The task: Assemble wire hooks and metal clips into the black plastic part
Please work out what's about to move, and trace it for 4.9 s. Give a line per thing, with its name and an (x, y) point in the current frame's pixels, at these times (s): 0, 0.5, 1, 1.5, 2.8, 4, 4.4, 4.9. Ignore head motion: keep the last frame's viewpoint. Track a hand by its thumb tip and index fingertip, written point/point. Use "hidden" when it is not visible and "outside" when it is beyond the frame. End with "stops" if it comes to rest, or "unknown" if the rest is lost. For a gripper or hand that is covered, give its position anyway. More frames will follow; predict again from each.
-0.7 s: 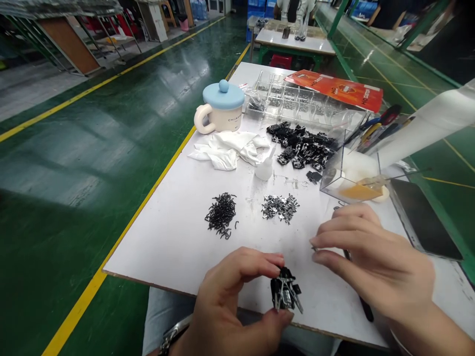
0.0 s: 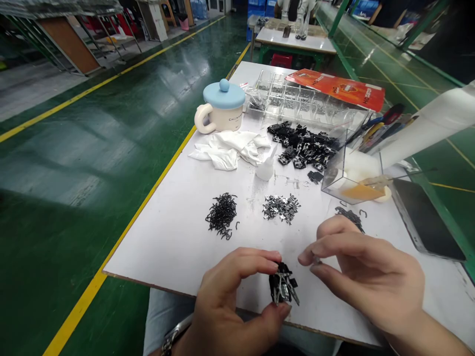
small metal clip: (315, 263) (308, 279) (299, 281) (293, 284) (290, 285) hidden hidden hidden
left hand: (280, 303)/(279, 273) (280, 303)/(284, 269) (280, 302)/(284, 269) (278, 300)/(287, 271) (281, 300)/(283, 268) (286, 301)/(283, 265) (289, 302)/(282, 266) (288, 296)/(280, 265)
right hand: (315, 264)/(316, 257) (313, 287)/(307, 274) (303, 286)/(299, 279) (296, 289)/(294, 283) (292, 292)/(293, 284) (292, 288)/(291, 286) (291, 280)/(286, 280) (288, 279)/(285, 280)

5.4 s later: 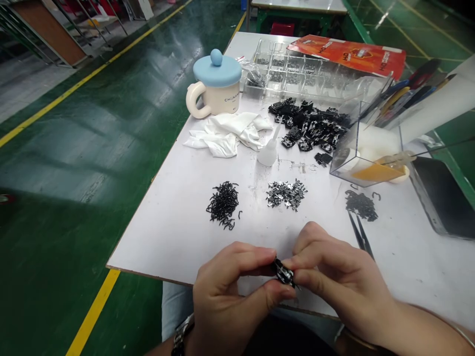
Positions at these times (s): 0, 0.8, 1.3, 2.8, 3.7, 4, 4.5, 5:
black plastic part with metal levers: (284, 274) (284, 275) (282, 272) (293, 276) (293, 276) (292, 276) (283, 268) (287, 260)
left hand: (293, 288)/(281, 259) (294, 289)/(284, 262) (289, 284)/(282, 260) (295, 294)/(289, 260) (297, 297)/(291, 264) (299, 291)/(291, 262) (291, 283)/(276, 257) (289, 270)/(282, 266)
right hand: (294, 271)/(291, 278) (298, 271)/(288, 277) (305, 279)/(291, 285) (303, 267)/(298, 273) (322, 281)/(302, 279) (321, 283)/(300, 280) (317, 291)/(303, 286) (317, 297)/(298, 271)

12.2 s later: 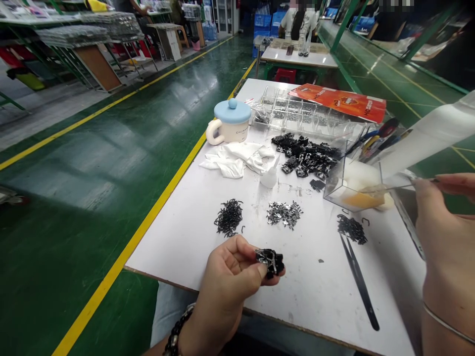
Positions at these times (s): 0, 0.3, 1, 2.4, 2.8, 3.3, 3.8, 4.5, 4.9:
black plastic part with metal levers: (270, 262) (274, 262) (295, 273) (293, 280) (297, 284) (299, 284) (300, 280) (299, 279) (299, 276)
left hand: (276, 265)/(255, 260) (276, 263)/(257, 258) (295, 273)/(278, 265) (293, 278)/(283, 272) (299, 284)/(285, 276) (297, 282)/(287, 275) (292, 275)/(288, 273) (288, 269)/(287, 271) (289, 270)/(286, 273)

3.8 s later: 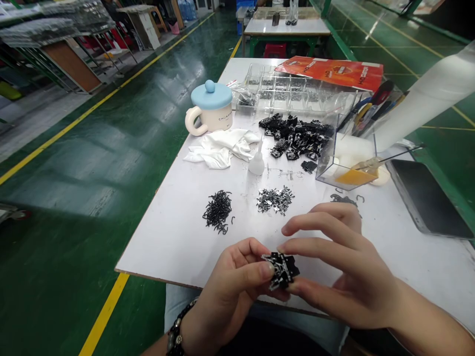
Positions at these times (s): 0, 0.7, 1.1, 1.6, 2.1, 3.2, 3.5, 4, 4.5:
black plastic part with metal levers: (283, 270) (282, 269) (283, 265) (280, 263) (279, 261) (275, 257) (272, 256) (252, 264) (193, 277)
left hand: (275, 265)/(272, 264) (271, 260)/(271, 261) (272, 260)/(270, 263) (272, 257)/(267, 260) (274, 258)/(265, 257) (278, 272)/(273, 252) (273, 272)/(269, 258) (259, 276)/(239, 248) (195, 286)/(195, 258)
right hand: (294, 270)/(284, 253) (293, 269)/(285, 252) (293, 269)/(286, 254) (289, 268)/(284, 251) (284, 272)/(277, 251) (295, 258)/(286, 259) (293, 261)/(284, 266) (312, 242)/(299, 214) (233, 218)/(236, 217)

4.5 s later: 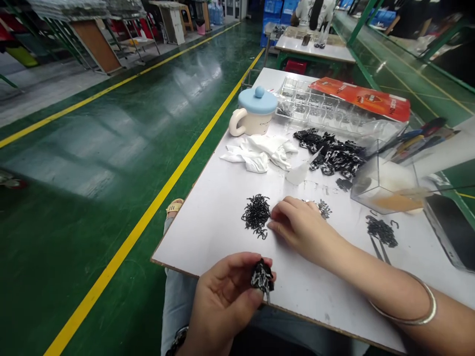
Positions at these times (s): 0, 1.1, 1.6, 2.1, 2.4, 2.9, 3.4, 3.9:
black plastic part with metal levers: (262, 278) (283, 282) (296, 289) (309, 292) (310, 295) (313, 301) (310, 295) (320, 310)
black wire hook: hidden (275, 226) (301, 278) (313, 278) (314, 284) hidden hidden hidden
left hand: (267, 287)/(260, 258) (285, 285)/(284, 261) (297, 294)/(293, 264) (312, 296)/(309, 270) (313, 299)/(311, 274) (316, 310)/(313, 277) (316, 310)/(308, 275) (323, 338)/(314, 291)
right hand: (272, 222)/(276, 222) (280, 221)/(282, 225) (312, 265)/(310, 273) (321, 266)/(318, 277) (323, 270)/(317, 284) (322, 277)/(324, 290) (324, 272)/(321, 288) (323, 301)/(328, 295)

